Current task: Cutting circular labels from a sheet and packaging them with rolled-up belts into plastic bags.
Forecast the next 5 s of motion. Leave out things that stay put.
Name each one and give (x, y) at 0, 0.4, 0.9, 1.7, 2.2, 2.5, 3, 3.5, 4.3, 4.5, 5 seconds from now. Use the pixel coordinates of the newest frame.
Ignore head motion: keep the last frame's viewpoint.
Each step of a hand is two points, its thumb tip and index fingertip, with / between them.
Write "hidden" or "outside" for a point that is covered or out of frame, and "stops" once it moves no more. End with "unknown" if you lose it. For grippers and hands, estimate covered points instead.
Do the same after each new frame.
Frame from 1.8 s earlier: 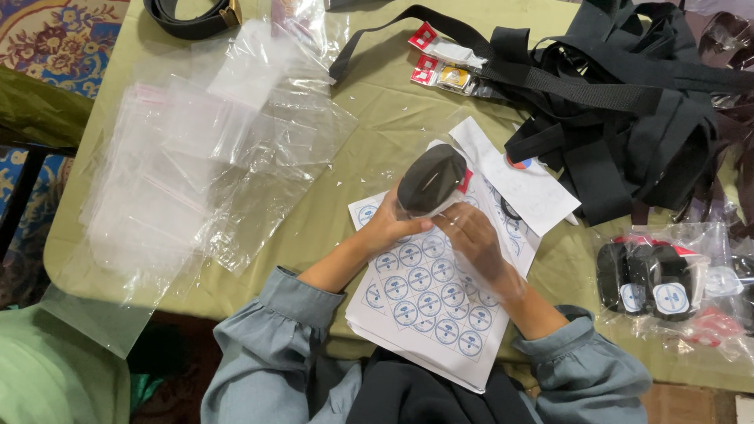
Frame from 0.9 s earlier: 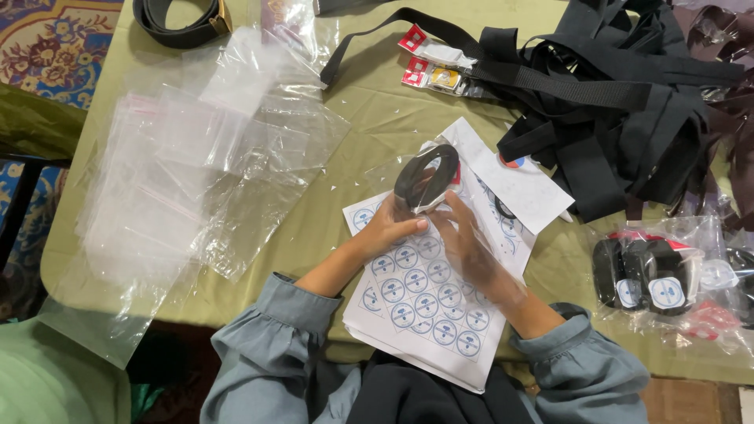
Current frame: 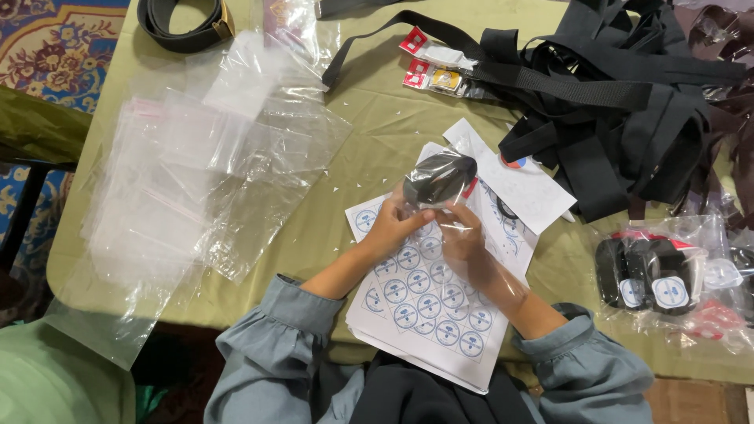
rolled black belt with red tag: (439, 179) (429, 162) (411, 135) (402, 128) stops
clear plastic bag: (457, 220) (440, 207) (421, 180) (385, 145) stops
short piece of label sheet: (510, 174) (510, 174) (510, 174) (508, 215) (462, 202) (429, 156) (420, 170) (428, 173) (441, 189) (444, 190) (436, 188)
black-handled scissors: (504, 207) (504, 207) (504, 207) (504, 207) (504, 207) (510, 200) (519, 209) (464, 244) (447, 244) (449, 244) (455, 244)
left hand: (437, 213)/(436, 186) (410, 189)/(388, 169) (392, 150)/(362, 140) (424, 207)/(412, 168) (443, 221)/(435, 231) (427, 184)/(423, 179) (429, 189)/(439, 212) (435, 197)/(431, 210) (442, 212)/(432, 225) (446, 219)/(431, 229) (441, 208)/(439, 223)
right hand: (438, 216)/(435, 206) (425, 226)/(417, 216) (452, 292)/(429, 285) (557, 255)/(553, 245) (567, 209)/(541, 188) (516, 204)/(530, 182) (514, 224)/(530, 205) (461, 272)/(450, 243) (444, 277)/(430, 245) (451, 265)/(432, 242) (463, 250)/(441, 245)

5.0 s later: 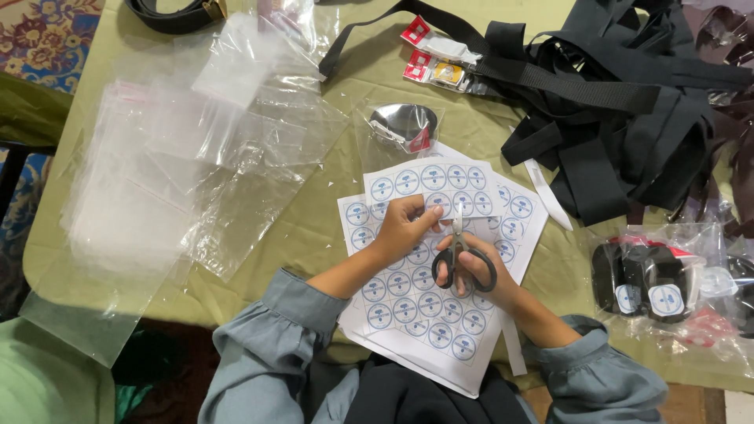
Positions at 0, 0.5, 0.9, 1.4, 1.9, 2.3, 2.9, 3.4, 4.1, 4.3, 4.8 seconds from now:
short piece of label sheet: (436, 187) (442, 185) (434, 177) (434, 176) (432, 173) stops

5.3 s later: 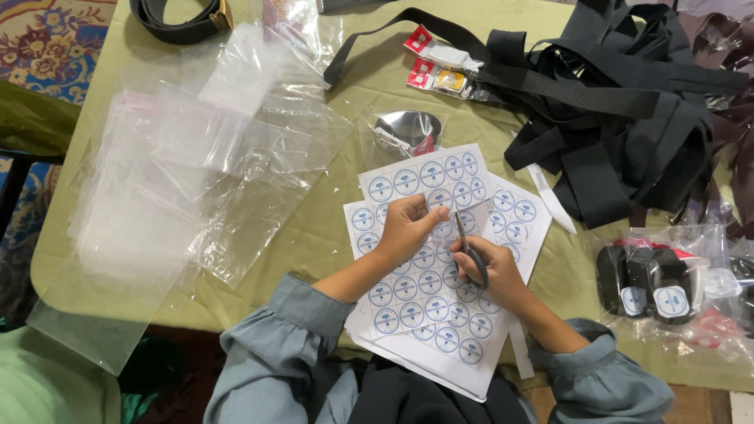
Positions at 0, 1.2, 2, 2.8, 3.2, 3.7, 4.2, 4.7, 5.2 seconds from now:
short piece of label sheet: (434, 180) (442, 183) (447, 188) (448, 191) (447, 192) (458, 197) (455, 192) (451, 193) (461, 196)
black-handled scissors: (467, 249) (466, 250) (469, 249) (467, 248) (467, 249) (468, 249) (469, 246) (485, 293) (477, 258)
left hand: (447, 207)/(430, 224) (450, 213)/(430, 228) (453, 220)/(431, 233) (450, 216)/(442, 235) (448, 214)/(443, 241) (451, 219)/(442, 244) (449, 216)/(444, 234) (433, 203)/(429, 188) (449, 206)/(451, 204)
right hand: (456, 256)/(454, 250) (454, 258)/(453, 253) (455, 254)/(454, 251) (454, 258)/(454, 251) (453, 256)/(453, 253) (454, 258)/(455, 253) (456, 252)/(455, 252) (487, 315)/(466, 298) (485, 271)/(458, 268)

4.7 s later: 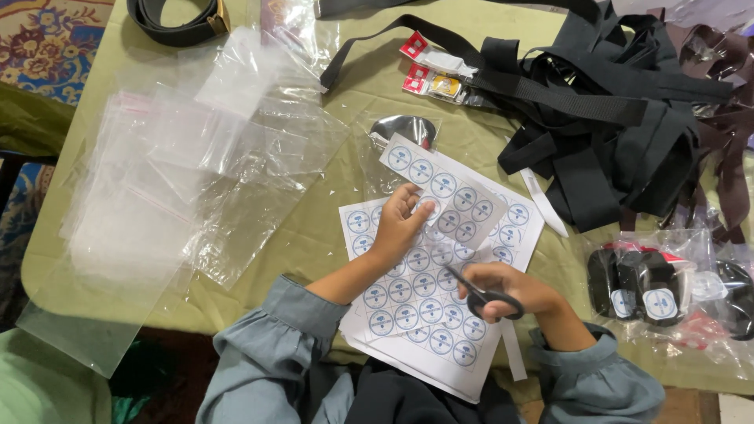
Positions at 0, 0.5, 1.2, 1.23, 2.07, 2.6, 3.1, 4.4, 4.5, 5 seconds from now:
short piece of label sheet: (447, 196) (456, 198) (456, 200) (456, 200) (457, 203) (457, 203) (456, 204) (464, 200) (464, 199) (471, 197)
black-handled scissors: (479, 294) (472, 259) (472, 258) (472, 258) (477, 254) stops
left hand: (429, 205)/(425, 190) (444, 208)/(446, 206) (442, 211)/(441, 197) (444, 211)/(443, 198) (440, 214)/(444, 198) (439, 215)/(442, 200) (439, 214)/(444, 201) (442, 215)/(434, 204) (443, 214)/(435, 200) (443, 215)/(447, 193)
right hand: (481, 316)/(461, 299) (479, 272)/(453, 270) (474, 266)/(452, 263) (474, 267)/(452, 264) (472, 262)/(461, 264) (473, 262)/(463, 265) (471, 261)/(466, 267) (469, 264)/(466, 265) (467, 261)/(467, 267) (471, 257)/(465, 262)

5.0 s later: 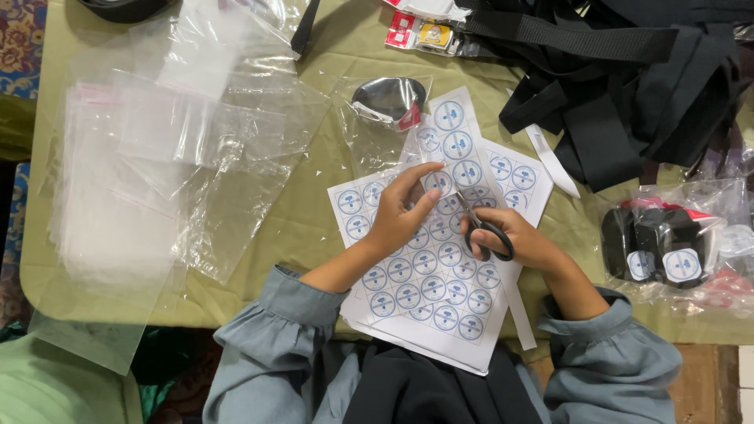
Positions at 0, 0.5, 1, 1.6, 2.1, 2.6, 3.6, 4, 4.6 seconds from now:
short piece of label sheet: (465, 168) (459, 171) (458, 170) (459, 172) (457, 175) (453, 177) (450, 176) (449, 176) (452, 182)
black-handled scissors: (477, 224) (476, 221) (475, 221) (468, 227) (463, 234) (462, 235) (459, 232) (458, 232) (464, 240)
left hand: (436, 191)/(439, 165) outside outside (435, 185)/(431, 167) (433, 194)/(429, 191) (434, 188)/(424, 207) (428, 187)/(424, 206) (427, 187)/(425, 204) (435, 196)/(431, 212)
right hand: (469, 234)/(464, 238) (472, 231)/(463, 234) (468, 228)/(463, 235) (461, 233)/(453, 238) (454, 239)/(444, 241) (450, 245)/(443, 245) (448, 238)/(443, 240) (447, 237)/(442, 240) (450, 249)/(448, 245)

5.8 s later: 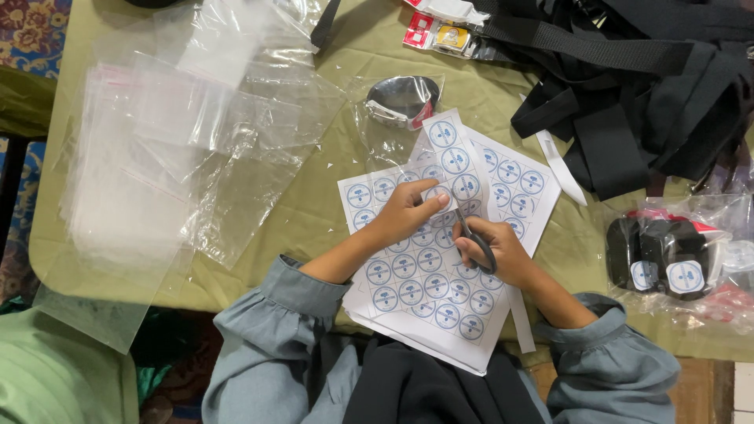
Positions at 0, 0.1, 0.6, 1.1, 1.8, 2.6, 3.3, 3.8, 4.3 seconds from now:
black-handled scissors: (469, 237) (469, 236) (469, 236) (469, 236) (468, 236) (468, 236) (479, 221) (509, 202) (471, 239)
left hand: (444, 196)/(440, 212) (441, 195)/(438, 213) (441, 186)/(440, 205) (447, 190)/(443, 209) (445, 190)/(440, 211) (445, 195)/(434, 217) (445, 193)/(434, 214) (453, 202)/(458, 197) (448, 200)/(449, 204)
right hand: (456, 240)/(454, 242) (457, 239)/(454, 241) (455, 241)/(454, 243) (455, 245)/(455, 243) (454, 242)/(454, 243) (453, 246)/(454, 245) (464, 222)/(460, 224) (489, 204)/(502, 182) (457, 246)/(449, 240)

